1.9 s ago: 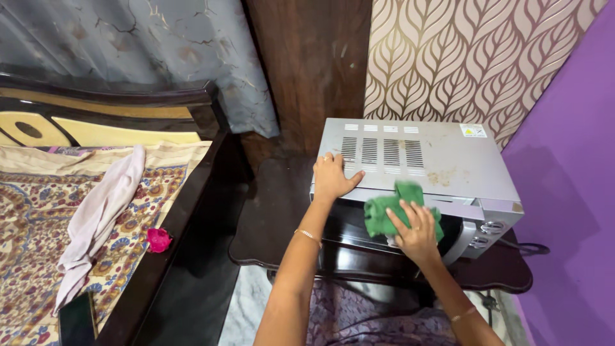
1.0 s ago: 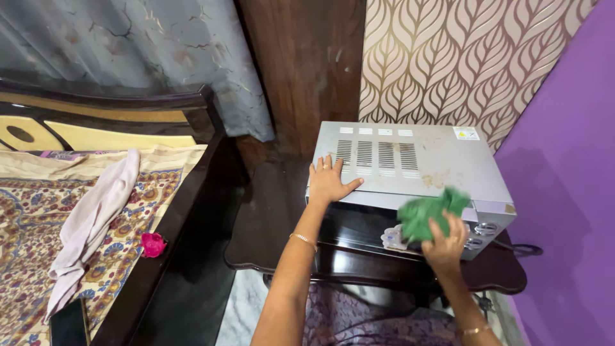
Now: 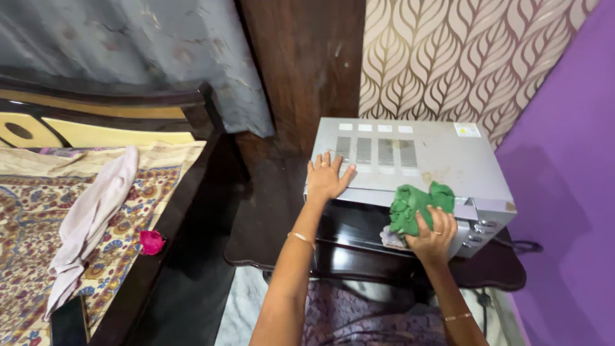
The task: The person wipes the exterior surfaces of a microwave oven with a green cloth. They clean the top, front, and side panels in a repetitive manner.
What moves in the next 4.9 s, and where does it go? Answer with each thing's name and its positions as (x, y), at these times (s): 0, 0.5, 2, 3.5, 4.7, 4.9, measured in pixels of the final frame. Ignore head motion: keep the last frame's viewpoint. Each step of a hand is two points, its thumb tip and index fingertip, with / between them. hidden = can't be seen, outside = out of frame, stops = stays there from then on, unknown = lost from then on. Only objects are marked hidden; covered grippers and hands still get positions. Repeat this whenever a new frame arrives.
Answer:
green cloth: (419, 206) (409, 247) (385, 200) (436, 192) (475, 151) (477, 148)
left hand: (354, 168)/(339, 155) (355, 166)/(339, 152) (361, 163)/(341, 148) (356, 167)/(340, 153) (360, 174)/(337, 155) (364, 178)/(339, 154)
right hand: (406, 223)/(418, 213) (407, 259)/(409, 250) (367, 214)/(368, 198) (425, 188)/(440, 171) (462, 148)/(480, 135) (459, 142)/(481, 132)

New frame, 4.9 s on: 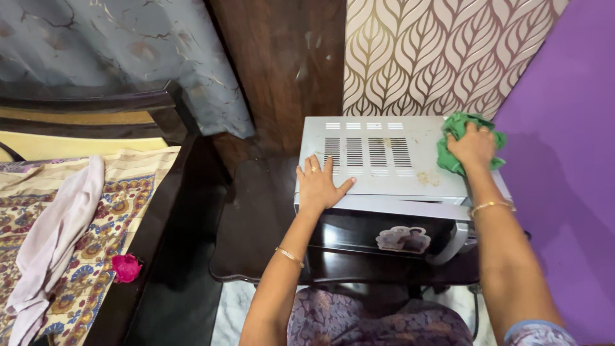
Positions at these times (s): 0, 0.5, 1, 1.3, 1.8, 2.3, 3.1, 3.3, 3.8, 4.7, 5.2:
green cloth: (467, 142) (327, 135) (355, 157) (474, 156) (509, 187) (465, 256) (482, 241) (482, 254) (446, 205) (390, 200) (405, 201)
left hand: (355, 180)/(327, 156) (357, 178)/(327, 140) (353, 171)/(322, 137) (356, 177)/(325, 150) (355, 177)/(324, 152) (350, 175)/(320, 151) (355, 175)/(326, 151) (354, 175)/(325, 150) (350, 174)/(322, 150) stops
right hand: (449, 137)/(470, 125) (312, 145)/(320, 134) (345, 169)/(349, 148) (457, 160)/(472, 144) (502, 197)/(531, 193) (459, 260)/(475, 246) (462, 245)/(487, 237) (479, 246)/(500, 241) (413, 208)/(433, 188) (371, 219)/(385, 195) (385, 220)/(401, 197)

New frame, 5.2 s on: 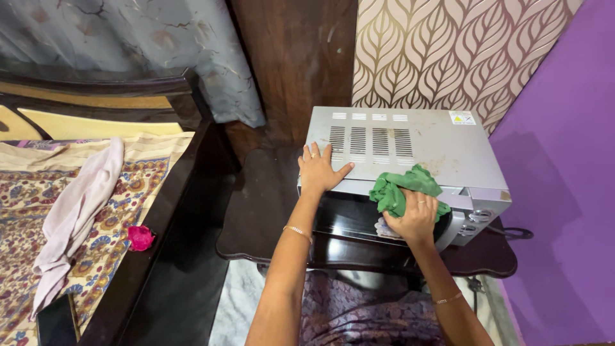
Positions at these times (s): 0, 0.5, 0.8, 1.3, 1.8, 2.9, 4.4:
pink rose: (140, 237) (140, 237) (140, 237) (140, 237) (144, 231) (190, 213) hidden
left hand: (353, 166)/(327, 143) (348, 173)/(330, 155) (338, 207)/(323, 182) (194, 239)/(199, 239) (149, 235)/(162, 241) (190, 222)/(173, 228) outside/(397, 327)
right hand: (386, 208)/(402, 186) (393, 198)/(412, 182) (394, 196)/(413, 184) (395, 194)/(414, 185) (395, 195)/(413, 183) (390, 201)/(407, 184) (387, 201)/(402, 182)

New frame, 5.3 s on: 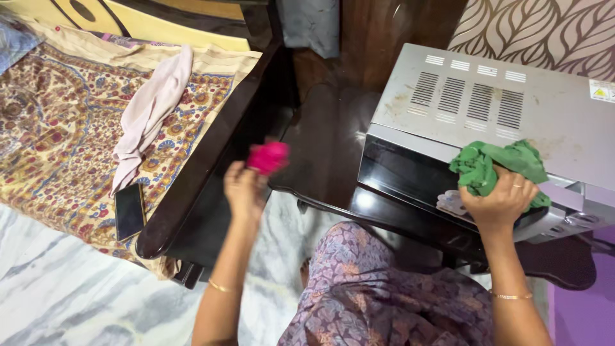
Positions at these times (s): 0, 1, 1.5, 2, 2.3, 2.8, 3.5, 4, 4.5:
green cloth: (497, 168) (497, 176) (532, 181) (554, 158) (474, 126) (470, 115) (601, 159) (448, 109) (480, 167)
pink rose: (268, 157) (193, 177) stops
left hand: (254, 169)/(241, 163) (358, 130)/(336, 110) (504, 174)/(517, 165) (416, 116)/(414, 103) (408, 125)/(405, 103) (406, 122)/(403, 102) (419, 126)/(403, 101) (421, 118)/(408, 90) (415, 124)/(407, 104)
right hand: (469, 178)/(499, 170) (478, 175)/(504, 163) (532, 176)/(556, 163) (527, 144)/(562, 129) (444, 129)/(460, 106) (448, 114)/(454, 99) (566, 144)/(594, 133) (415, 116)/(427, 101) (455, 179)/(460, 153)

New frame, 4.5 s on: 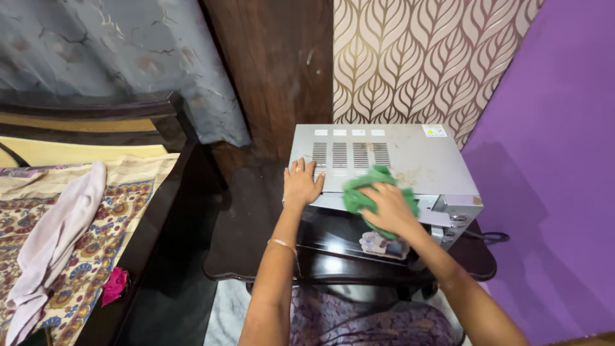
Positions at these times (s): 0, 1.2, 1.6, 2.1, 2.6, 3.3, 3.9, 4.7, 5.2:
green cloth: (378, 197) (348, 226) (389, 237) (328, 228) (400, 205) (385, 175) (343, 170) stops
right hand: (364, 212)/(361, 190) (347, 242)/(338, 236) (381, 248)/(379, 236) (325, 244)/(320, 236) (399, 223)/(411, 208) (364, 179)/(374, 150) (327, 174)/(331, 155) stops

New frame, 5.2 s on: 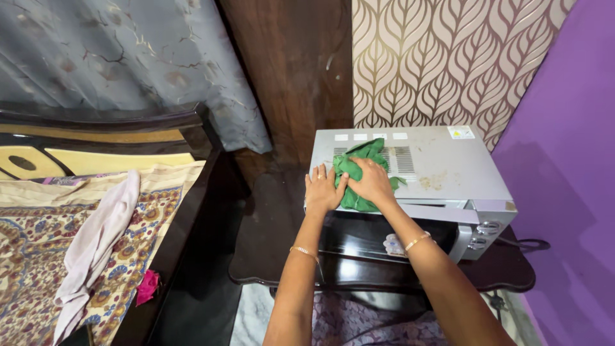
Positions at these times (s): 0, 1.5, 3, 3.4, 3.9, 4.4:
green cloth: (363, 174) (363, 174) (362, 176) (410, 162) (392, 176) (396, 182)
right hand: (347, 176)/(352, 157) (348, 178)/(352, 157) (347, 174)/(353, 155) (425, 145)/(414, 144) (370, 179)/(384, 156) (398, 180)/(393, 161)

